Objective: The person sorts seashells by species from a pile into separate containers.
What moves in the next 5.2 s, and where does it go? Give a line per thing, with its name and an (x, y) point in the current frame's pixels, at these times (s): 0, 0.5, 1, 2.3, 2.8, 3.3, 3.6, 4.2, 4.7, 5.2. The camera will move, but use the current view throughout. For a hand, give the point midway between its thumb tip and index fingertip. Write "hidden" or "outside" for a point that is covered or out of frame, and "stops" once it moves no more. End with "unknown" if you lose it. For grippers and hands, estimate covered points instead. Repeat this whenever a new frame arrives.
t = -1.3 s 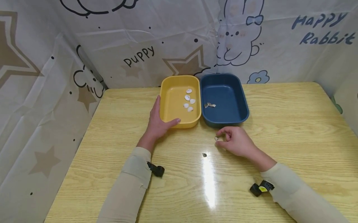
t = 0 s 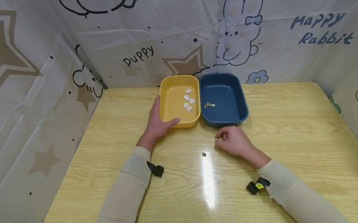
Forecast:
small pale spiral seashell: (216, 139) (218, 134) (221, 116) (213, 112) stops
right hand: (215, 140) (217, 135) (221, 117) (218, 98) (217, 98) (213, 107) (209, 117) (204, 135) (202, 146) (203, 152)

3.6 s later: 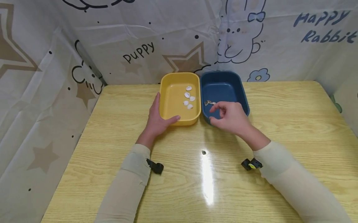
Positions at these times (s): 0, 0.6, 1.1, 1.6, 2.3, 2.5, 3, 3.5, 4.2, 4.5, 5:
small brown and white seashell: (204, 152) (204, 152) (204, 152) (204, 152) (204, 152) (204, 150) (207, 135) (202, 129) (202, 129) (202, 129) (197, 130)
right hand: (210, 115) (204, 133) (202, 144) (203, 151) (203, 152) (204, 150) (207, 136) (215, 115) (215, 124) (207, 134) (198, 131)

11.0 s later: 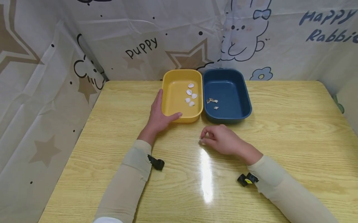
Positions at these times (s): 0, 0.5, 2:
small brown and white seashell: (201, 141) (204, 127) (220, 92)
right hand: (200, 139) (204, 126) (221, 93)

